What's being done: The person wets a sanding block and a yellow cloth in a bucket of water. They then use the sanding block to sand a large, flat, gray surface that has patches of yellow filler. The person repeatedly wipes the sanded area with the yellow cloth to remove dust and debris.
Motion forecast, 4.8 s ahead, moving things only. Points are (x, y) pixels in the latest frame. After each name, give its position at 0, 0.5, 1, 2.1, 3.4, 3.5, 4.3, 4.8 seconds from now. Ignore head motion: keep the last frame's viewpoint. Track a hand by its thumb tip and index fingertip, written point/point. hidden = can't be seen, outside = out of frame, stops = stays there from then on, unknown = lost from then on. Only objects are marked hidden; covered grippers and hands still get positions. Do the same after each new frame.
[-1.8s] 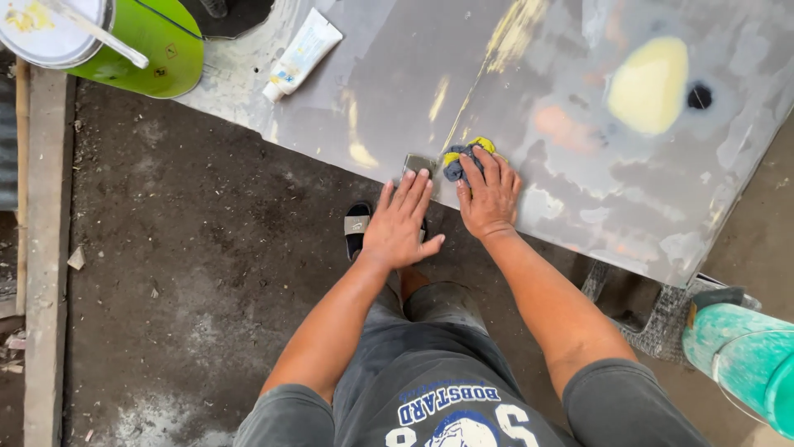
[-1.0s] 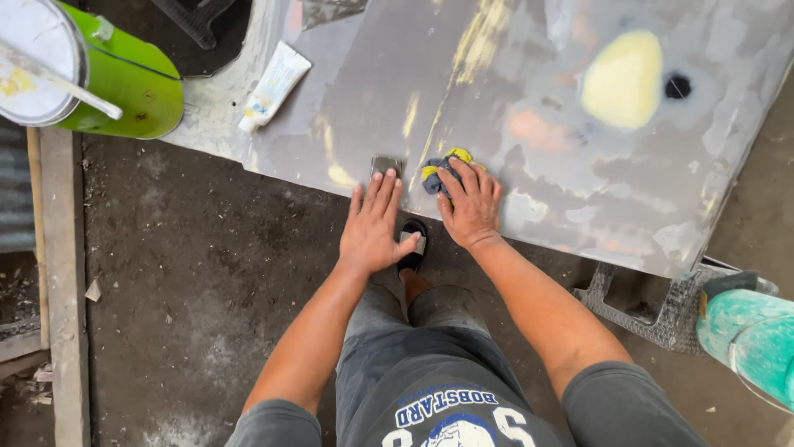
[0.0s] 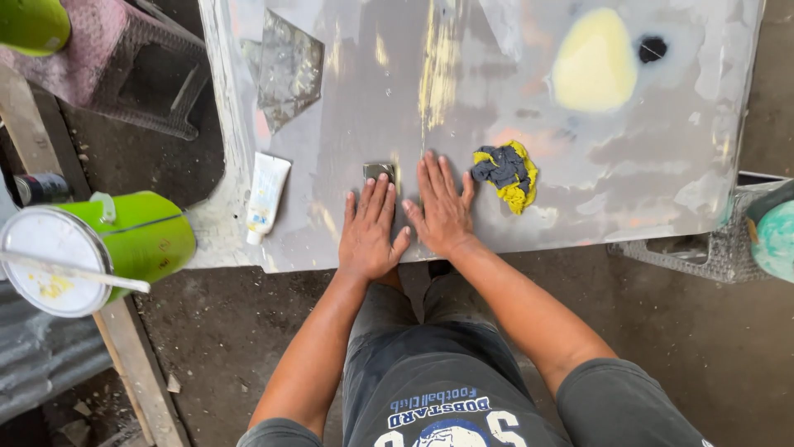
small dark sanding block: (378, 175) (391, 170) (395, 164) (385, 165) (402, 240) (404, 239) (408, 174) (411, 210)
left hand: (406, 229)/(387, 184) (408, 229)/(399, 181) (410, 223)/(401, 174) (415, 223)/(393, 174) (413, 300)/(405, 248) (415, 302)/(410, 250) (414, 249)/(410, 186) (411, 280)/(413, 217)
right hand: (409, 204)/(424, 161) (412, 147)/(433, 104) (417, 168)/(435, 126) (410, 71)/(431, 23) (421, 269)/(421, 240) (434, 259)/(433, 232) (460, 219)/(474, 184) (459, 219)/(472, 185)

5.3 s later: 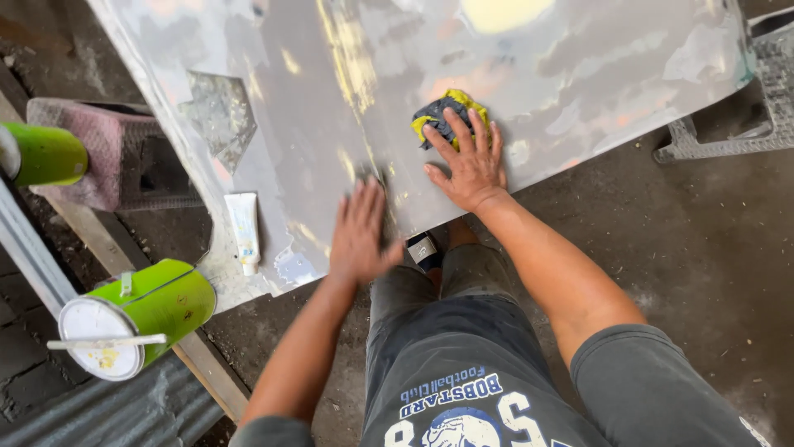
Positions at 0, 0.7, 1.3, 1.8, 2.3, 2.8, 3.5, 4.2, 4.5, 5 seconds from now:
small dark sanding block: (367, 178) (390, 183) (377, 156) (398, 212) (386, 161) (365, 87) (359, 91) (372, 125) (395, 179) (401, 216)
yellow and gray cloth: (448, 119) (451, 119) (453, 115) (448, 116) (448, 117) (441, 113) (429, 84) (430, 80) (433, 79) (424, 70)
left hand: (401, 240)/(375, 186) (428, 230)/(397, 184) (422, 207)/(386, 163) (428, 267)/(407, 222) (425, 217)/(396, 172) (410, 132)/(379, 91) (402, 137)/(371, 98) (416, 171)/(382, 132) (434, 223)/(403, 185) (422, 262)/(406, 223)
right hand: (428, 170)/(427, 129) (429, 170)/(428, 130) (431, 169)/(428, 128) (427, 168)/(425, 128) (427, 169)/(424, 128) (429, 163)/(423, 128) (426, 125)/(417, 96) (427, 121)/(418, 93) (430, 121)/(421, 92) (413, 112)/(406, 79)

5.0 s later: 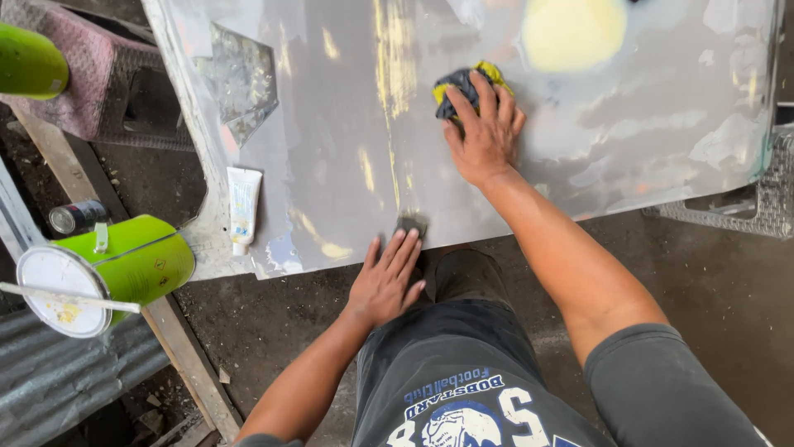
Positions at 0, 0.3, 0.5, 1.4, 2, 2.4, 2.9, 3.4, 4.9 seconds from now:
small dark sanding block: (411, 227) (341, 202) (339, 203) (339, 208) (343, 208) (349, 218) (345, 227) (360, 226) (386, 186)
yellow and gray cloth: (471, 91) (403, 157) (398, 221) outside (389, 157) (402, 221) (406, 231) (428, 215) (482, 123)
left hand: (422, 278)/(413, 235) (377, 245)/(352, 209) (373, 245)/(350, 210) (377, 249)/(348, 213) (377, 256)/(354, 215) (382, 265)/(359, 222) (380, 278)/(355, 232) (393, 285)/(372, 234) (423, 248)/(397, 195)
right hand: (448, 127)/(449, 93) (394, 196)/(383, 166) (399, 249)/(383, 230) (352, 26)/outside (377, 198)/(368, 162) (411, 245)/(391, 230) (420, 245)/(401, 238) (443, 228)/(420, 215) (467, 155)/(458, 122)

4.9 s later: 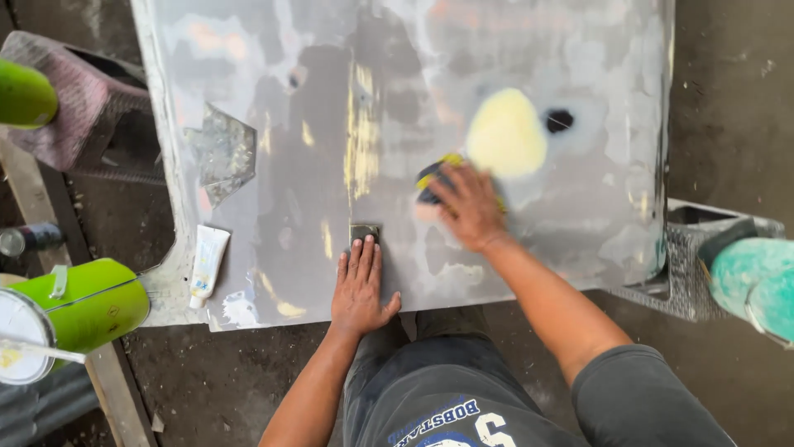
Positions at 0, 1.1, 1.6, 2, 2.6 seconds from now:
small dark sanding block: (365, 236) (431, 277) (522, 283) (535, 268) (474, 283)
yellow and gray cloth: (454, 184) (536, 247) (590, 243) (588, 255) (591, 315)
left hand: (396, 295)/(374, 245) (425, 337)/(434, 288) (499, 341)/(523, 296) (512, 311)/(537, 281) (460, 316)/(478, 292)
right hand: (440, 211)/(433, 181) (518, 261)/(536, 239) (578, 255)/(595, 238) (584, 264)/(597, 251) (613, 313)/(608, 308)

